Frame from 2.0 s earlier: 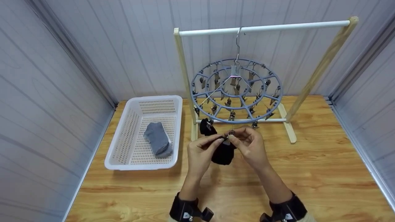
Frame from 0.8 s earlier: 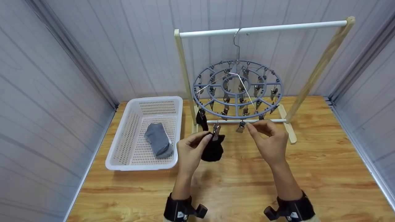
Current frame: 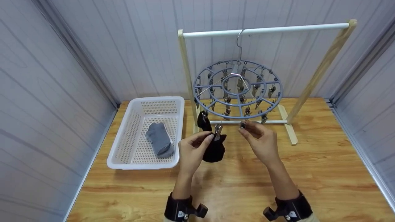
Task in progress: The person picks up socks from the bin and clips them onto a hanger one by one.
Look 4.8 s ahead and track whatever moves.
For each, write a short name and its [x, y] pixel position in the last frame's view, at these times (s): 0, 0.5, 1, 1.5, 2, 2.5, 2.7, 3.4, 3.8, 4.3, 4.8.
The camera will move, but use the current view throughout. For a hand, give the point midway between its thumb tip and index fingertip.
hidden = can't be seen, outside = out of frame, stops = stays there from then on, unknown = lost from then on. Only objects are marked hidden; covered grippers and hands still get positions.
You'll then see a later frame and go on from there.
black sock: [214, 150] [218, 146] [217, 137] stops
left hand: [210, 134] [210, 135] [201, 133] [195, 134] [194, 134] [194, 134] [189, 132] [168, 113] [166, 110] [161, 110] [154, 119]

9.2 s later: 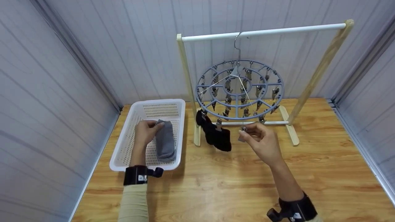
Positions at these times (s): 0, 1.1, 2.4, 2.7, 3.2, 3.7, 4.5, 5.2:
gray sock: [165, 139] [174, 138] [213, 154] [216, 154] [219, 153] [220, 153] [224, 157] [224, 159]
left hand: [161, 123] [170, 127] [211, 141] [212, 141] [215, 142] [217, 142] [221, 144] [221, 143]
right hand: [240, 130] [240, 130] [237, 132] [237, 133] [236, 135] [239, 133] [236, 136] [233, 139]

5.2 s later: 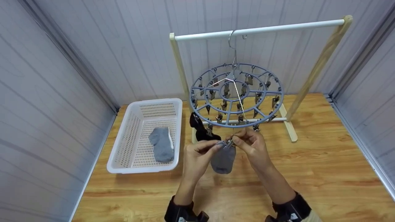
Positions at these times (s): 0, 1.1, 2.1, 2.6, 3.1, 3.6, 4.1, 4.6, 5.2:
gray sock: [223, 158] [223, 157] [208, 152] [208, 152] [207, 152] [207, 152] [210, 149] [215, 144] [218, 141]
left hand: [219, 142] [217, 141] [201, 137] [201, 137] [201, 136] [201, 137] [204, 138] [204, 139] [181, 134]
right hand: [231, 138] [227, 133] [239, 133] [240, 129] [236, 125] [237, 125] [234, 128] stops

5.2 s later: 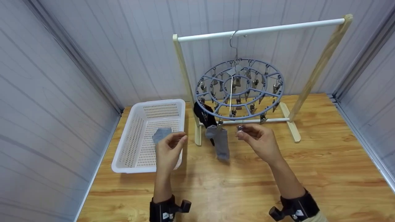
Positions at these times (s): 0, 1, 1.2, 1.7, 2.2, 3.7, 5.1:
left hand: [185, 135] [171, 131] [170, 128] [165, 119] [163, 120] [158, 130] [161, 125]

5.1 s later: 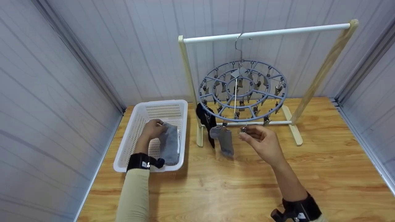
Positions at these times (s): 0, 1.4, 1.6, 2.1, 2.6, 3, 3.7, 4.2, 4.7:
gray sock: [169, 143] [171, 131] [175, 135] [199, 150] [214, 151] [219, 152] [223, 153] [225, 155] [227, 157]
left hand: [163, 125] [166, 119] [170, 122] [188, 134] [208, 138] [213, 140] [218, 141] [222, 143] [224, 144]

